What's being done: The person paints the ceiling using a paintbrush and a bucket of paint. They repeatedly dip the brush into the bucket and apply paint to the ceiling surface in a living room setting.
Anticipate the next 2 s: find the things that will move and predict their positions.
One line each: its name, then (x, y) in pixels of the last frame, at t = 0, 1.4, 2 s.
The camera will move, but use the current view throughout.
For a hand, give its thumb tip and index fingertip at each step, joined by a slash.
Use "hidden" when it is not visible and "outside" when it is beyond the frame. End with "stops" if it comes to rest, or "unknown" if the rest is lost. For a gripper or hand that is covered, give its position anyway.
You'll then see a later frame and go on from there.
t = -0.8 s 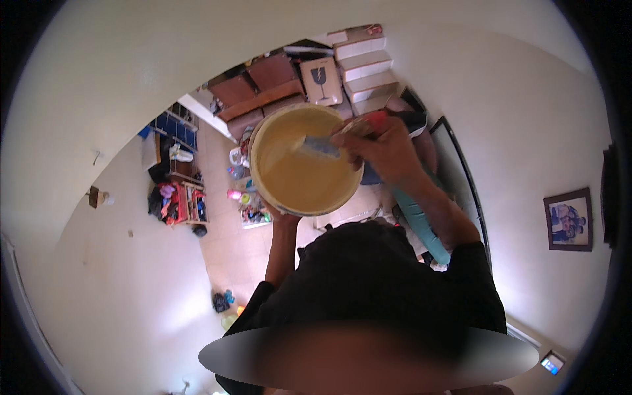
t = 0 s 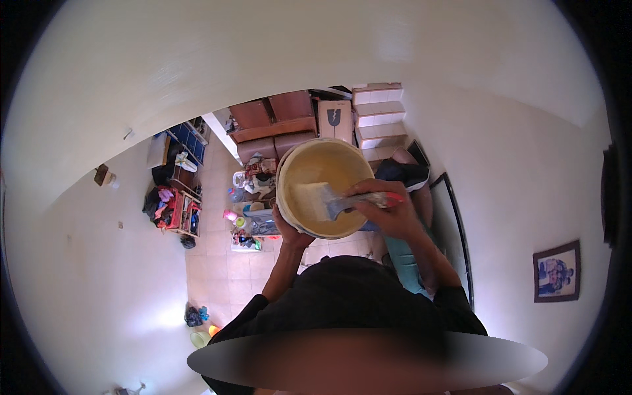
paint bucket: (325, 189) (270, 203) (273, 193)
paintbrush with red-tipped handle: (344, 203) (268, 107) (474, 99)
left hand: (274, 205)/(301, 186) (243, 223)/(271, 201) (247, 214)/(277, 195)
right hand: (361, 205)/(354, 193) (279, 141)/(272, 103) (460, 118)/(475, 106)

